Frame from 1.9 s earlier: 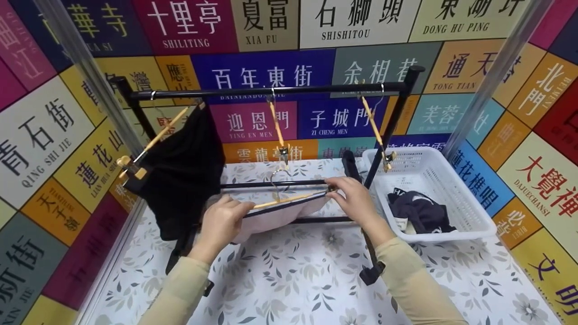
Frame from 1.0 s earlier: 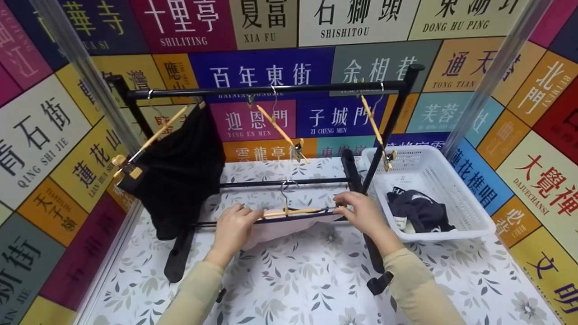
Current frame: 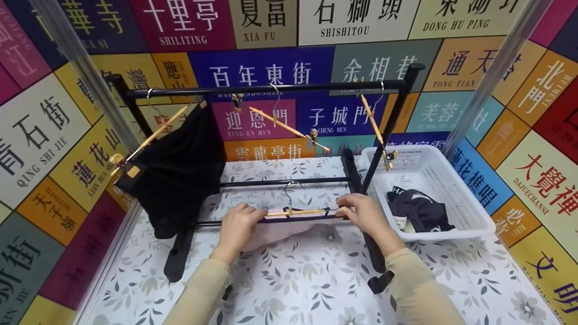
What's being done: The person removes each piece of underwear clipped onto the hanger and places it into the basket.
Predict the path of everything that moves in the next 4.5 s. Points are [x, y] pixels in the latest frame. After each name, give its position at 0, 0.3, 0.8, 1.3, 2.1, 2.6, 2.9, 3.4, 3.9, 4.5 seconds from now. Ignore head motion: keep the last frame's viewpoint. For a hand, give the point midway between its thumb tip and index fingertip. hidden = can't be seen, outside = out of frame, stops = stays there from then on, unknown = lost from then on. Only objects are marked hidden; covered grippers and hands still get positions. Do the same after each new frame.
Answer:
pink underwear with dark trim: [289, 227] [290, 225] [292, 225] [294, 225] [298, 227] [300, 229] stops
wooden clip hanger: [291, 213] [292, 212] [295, 210] [296, 211] [298, 211] [301, 212] [302, 213] [304, 216] [310, 217] [314, 220]
left hand: [267, 210] [267, 209] [270, 206] [272, 208] [276, 211] [276, 210] [276, 211] [279, 212] [275, 209] [272, 212]
right hand: [342, 202] [344, 200] [347, 200] [348, 200] [342, 199] [331, 206] [330, 207] [332, 209] [337, 212] [341, 214]

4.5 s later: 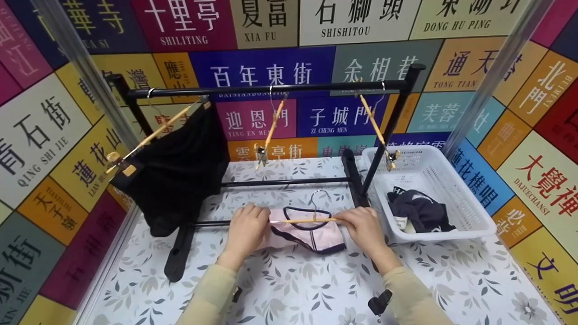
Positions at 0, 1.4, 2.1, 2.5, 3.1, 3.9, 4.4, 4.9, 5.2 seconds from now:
pink underwear with dark trim: [301, 233] [293, 247] stops
wooden clip hanger: [314, 220] [314, 215] [313, 217] [311, 219] [308, 220] [302, 222] [288, 220] [274, 217] [266, 217]
left hand: [272, 212] [273, 208] [282, 210] [289, 212] [292, 216] [284, 219] [272, 218] [258, 218] [252, 219]
right hand: [341, 215] [341, 210] [340, 212] [339, 213] [336, 214] [333, 215] [328, 218] [321, 225] [316, 230]

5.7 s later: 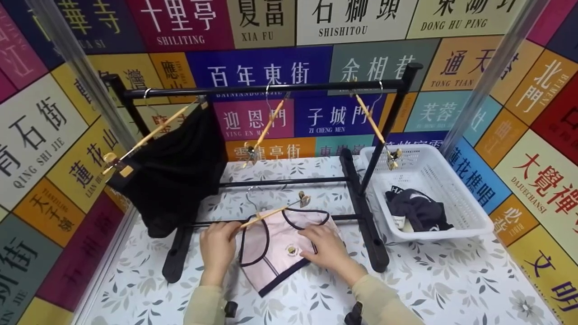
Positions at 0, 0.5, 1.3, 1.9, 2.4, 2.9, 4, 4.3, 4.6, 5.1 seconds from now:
pink underwear with dark trim: [287, 247] [287, 247] [286, 247] [285, 247] [284, 246] [285, 245] [362, 211] [390, 202] [414, 193] [437, 190]
wooden clip hanger: [259, 218] [260, 220] [260, 222] [260, 222] [259, 222] [258, 223] [248, 219] [243, 215] [237, 213] [230, 211]
left hand: [245, 221] [246, 223] [245, 226] [246, 224] [246, 225] [243, 227] [233, 225] [227, 220] [223, 217] [215, 216]
right hand: [306, 237] [304, 242] [307, 246] [310, 247] [312, 245] [312, 238] [386, 182] [415, 171] [443, 160] [469, 158]

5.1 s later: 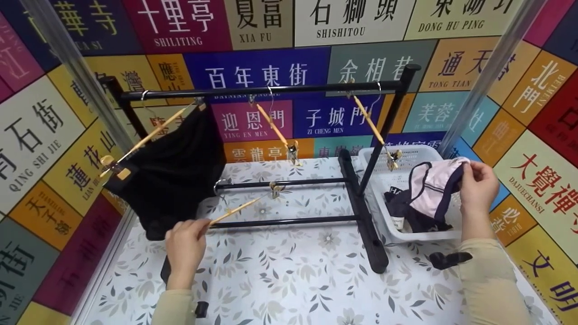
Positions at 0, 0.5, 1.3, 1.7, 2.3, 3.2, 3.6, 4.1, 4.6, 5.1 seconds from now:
pink underwear with dark trim: [436, 191] [430, 204] [424, 203] [423, 202] [424, 202] [430, 208] stops
wooden clip hanger: [228, 213] [223, 205] [215, 189] [209, 181] [206, 165] [201, 146] [203, 140] [206, 136] [197, 133] [192, 134]
left hand: [214, 218] [210, 211] [199, 196] [193, 188] [189, 173] [183, 154] [183, 147] [186, 142] [172, 140] [168, 143]
right hand: [467, 159] [449, 176] [421, 204] [418, 209] [415, 210] [414, 204] [400, 200] [380, 204] [360, 204] [346, 205]

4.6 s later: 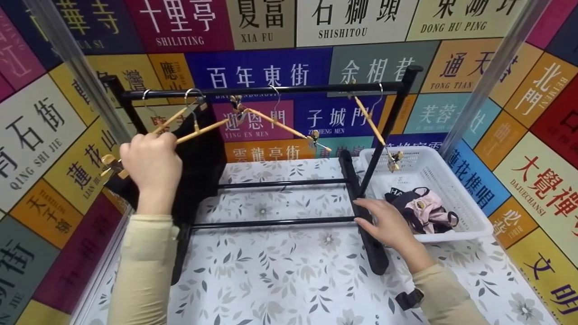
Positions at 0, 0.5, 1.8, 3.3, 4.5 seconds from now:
wooden clip hanger: [198, 133] [193, 134] [206, 129] stops
black underwear: [195, 173] [195, 173] [195, 173] [195, 173] [175, 179]
left hand: [173, 140] [169, 142] [185, 138] [149, 139] [144, 150]
right hand: [361, 205] [347, 206] [317, 205] [296, 213] [276, 215]

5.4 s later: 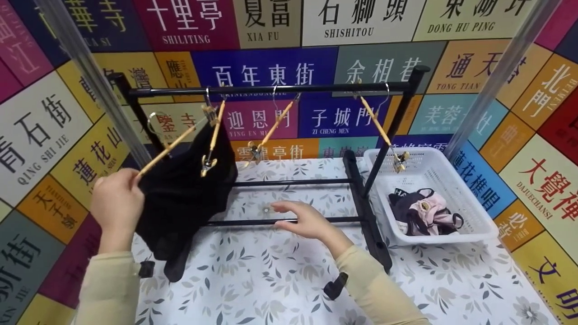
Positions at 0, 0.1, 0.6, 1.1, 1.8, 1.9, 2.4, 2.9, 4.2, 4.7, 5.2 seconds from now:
black underwear: [182, 194] [182, 202] [198, 218] [221, 228] [243, 236] [246, 236] [259, 231] [270, 228] [279, 235] stops
wooden clip hanger: [167, 151] [169, 157] [191, 183] [229, 201] [258, 216] [261, 215] [273, 207] [283, 202] [292, 213] [294, 213] [296, 215]
left hand: [145, 171] [148, 177] [171, 199] [203, 210] [229, 216] [231, 216] [243, 207] [254, 200] [265, 209] [267, 210] [271, 211]
right hand: [279, 210] [281, 210] [287, 205] [293, 201] [310, 197] [312, 198] [328, 191] [340, 188] [344, 200] [343, 198] [329, 206]

